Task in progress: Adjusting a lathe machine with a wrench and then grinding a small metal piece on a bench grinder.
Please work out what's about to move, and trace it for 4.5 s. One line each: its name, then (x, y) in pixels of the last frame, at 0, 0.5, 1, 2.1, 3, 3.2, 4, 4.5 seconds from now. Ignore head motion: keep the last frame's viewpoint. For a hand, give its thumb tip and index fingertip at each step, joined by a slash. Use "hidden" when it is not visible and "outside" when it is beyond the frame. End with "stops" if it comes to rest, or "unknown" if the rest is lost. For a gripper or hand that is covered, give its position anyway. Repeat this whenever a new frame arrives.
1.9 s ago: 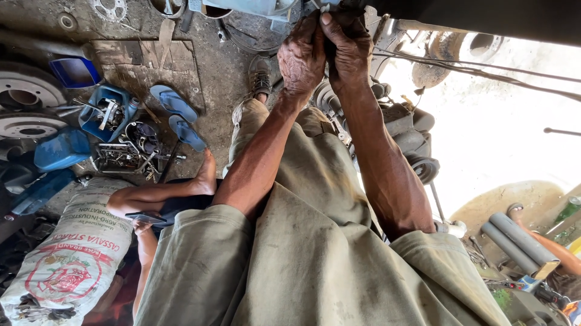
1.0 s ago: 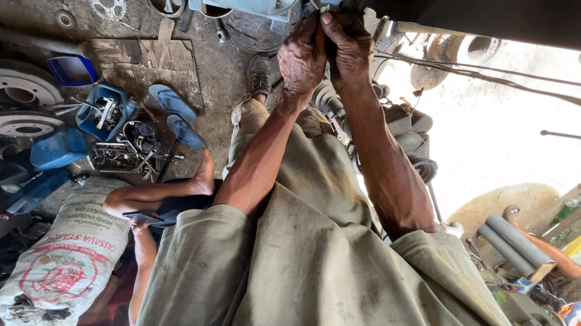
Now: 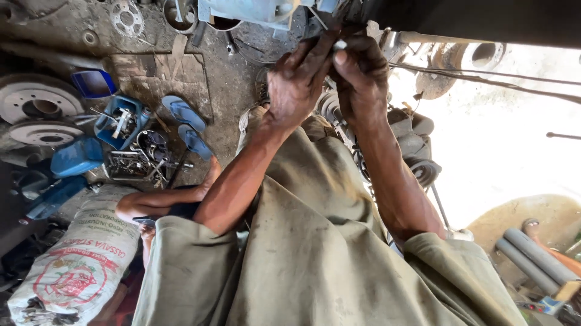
small pointed metal tool bit: (340, 45) (344, 130) (328, 125) (149, 42) (175, 13) stops
left hand: (330, 55)/(331, 35) (347, 124)/(352, 107) (332, 140)/(336, 122) (133, 44)/(147, 52) (175, 24)/(169, 6) (172, 22)/(168, 5) (169, 20)/(167, 9) (167, 19)/(167, 11)
right hand: (337, 62)/(345, 47) (341, 134)/(351, 115) (341, 135)/(341, 118) (155, 46)/(163, 41) (172, 18)/(172, 14) stops

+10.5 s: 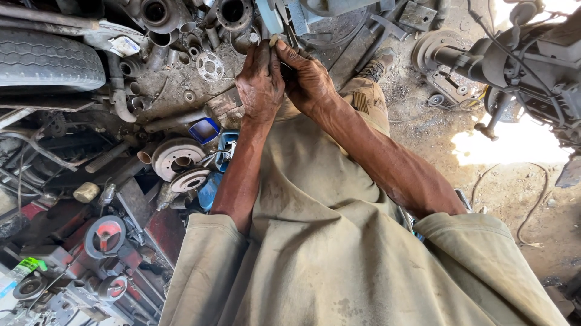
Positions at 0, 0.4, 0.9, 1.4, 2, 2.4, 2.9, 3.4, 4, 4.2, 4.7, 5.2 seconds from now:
small pointed metal tool bit: (273, 40) (274, 40) (273, 41) (274, 41) (272, 42) (273, 42) (270, 49) (280, 67) outside outside outside outside
left hand: (274, 50)/(269, 39) (273, 50)/(268, 39) (274, 50)/(268, 39) (274, 51)/(268, 40) (274, 51)/(267, 41) (274, 51)/(268, 41) (270, 60)/(271, 45) (285, 72)/(279, 63) (431, 14)/(430, 5) outside outside outside
right hand: (279, 43)/(274, 43) (278, 43)/(274, 43) (278, 43)/(273, 42) (279, 43)/(274, 43) (278, 44)/(274, 45) (278, 44)/(274, 45) (275, 64)/(277, 51) (283, 68)/(288, 69) (429, 13)/(432, 2) outside outside outside

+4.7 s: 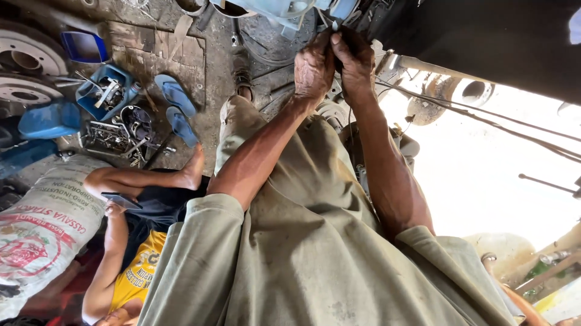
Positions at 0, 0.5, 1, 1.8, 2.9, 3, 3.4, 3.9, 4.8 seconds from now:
right hand: (334, 39)/(336, 27) (334, 34)/(336, 24) (336, 32)/(337, 23) (338, 30)/(337, 22) stops

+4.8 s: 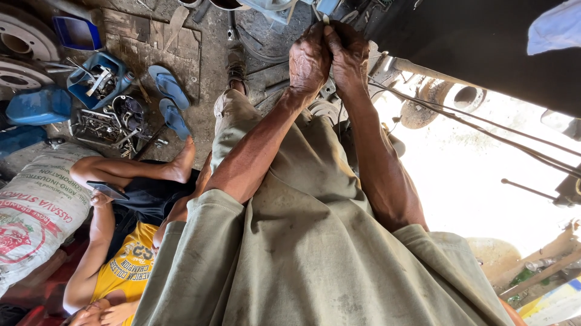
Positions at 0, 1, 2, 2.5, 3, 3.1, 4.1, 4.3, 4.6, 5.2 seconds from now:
left hand: (328, 29)/(329, 25) (321, 37)/(325, 30) (323, 38)/(323, 37) (328, 34)/(324, 31) (330, 32)/(326, 29) (330, 32)/(326, 27) (331, 31)/(328, 33) (331, 31)/(328, 32) stops
right hand: (324, 28)/(323, 20) (321, 35)/(322, 25) (320, 40)/(329, 35) (323, 32)/(330, 23) (327, 29)/(333, 23) stops

